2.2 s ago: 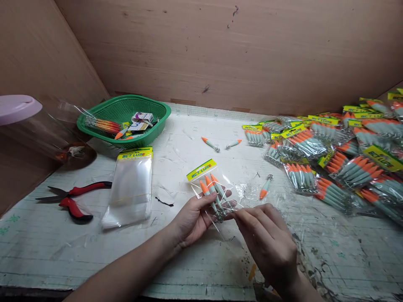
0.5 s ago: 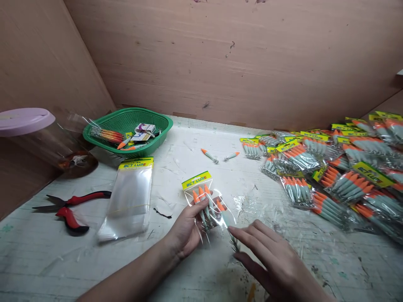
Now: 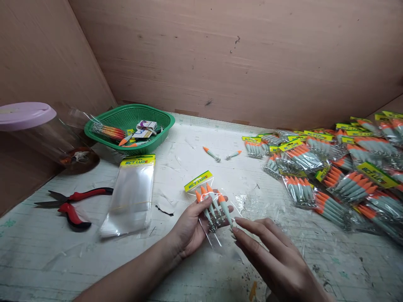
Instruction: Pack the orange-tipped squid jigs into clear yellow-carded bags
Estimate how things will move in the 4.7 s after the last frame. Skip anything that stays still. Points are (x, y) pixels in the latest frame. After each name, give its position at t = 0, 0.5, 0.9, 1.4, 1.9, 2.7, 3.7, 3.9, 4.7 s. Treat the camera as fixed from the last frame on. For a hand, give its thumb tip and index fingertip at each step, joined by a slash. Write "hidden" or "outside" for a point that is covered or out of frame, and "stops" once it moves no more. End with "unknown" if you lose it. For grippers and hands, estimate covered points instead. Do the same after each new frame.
clear yellow-carded bag of squid jigs: (207, 204) (213, 205) (206, 201) (202, 198) (204, 201) (214, 204) (222, 205) (221, 205) (223, 211)
orange-tipped squid jig: (227, 212) (225, 203) hidden hidden hidden hidden hidden hidden hidden
orange-tipped squid jig: (234, 155) (234, 155) (234, 155) (234, 167) (245, 233) (231, 204) hidden hidden hidden
left hand: (212, 195)/(218, 193) (220, 203)/(229, 200) (211, 194)/(215, 192) (208, 192)/(211, 189) (210, 194)/(215, 192) (222, 206)/(227, 204) (221, 242)/(233, 210) (214, 235)/(231, 208) (216, 245)/(206, 220)
right hand: (250, 248)/(233, 232) (246, 230)/(243, 232) (245, 155)/(236, 153) (231, 168)/(231, 166) (262, 280)/(252, 269) (244, 228)/(239, 222) (236, 228)/(232, 232) (234, 226)/(231, 232) (217, 259)/(215, 267)

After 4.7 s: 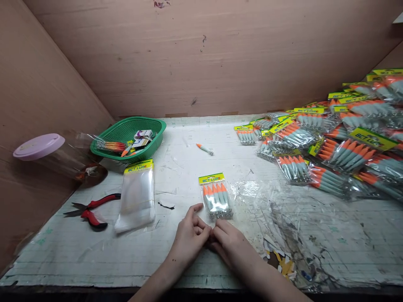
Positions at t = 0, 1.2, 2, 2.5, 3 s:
clear yellow-carded bag of squid jigs: (216, 199) (221, 228) (221, 221) stops
left hand: (211, 229)/(203, 209) (208, 258)/(211, 266) unknown
right hand: (214, 241)/(212, 247) (248, 257)/(245, 262) (228, 240)/(240, 246) (243, 233)/(236, 225) (238, 230)/(231, 230)

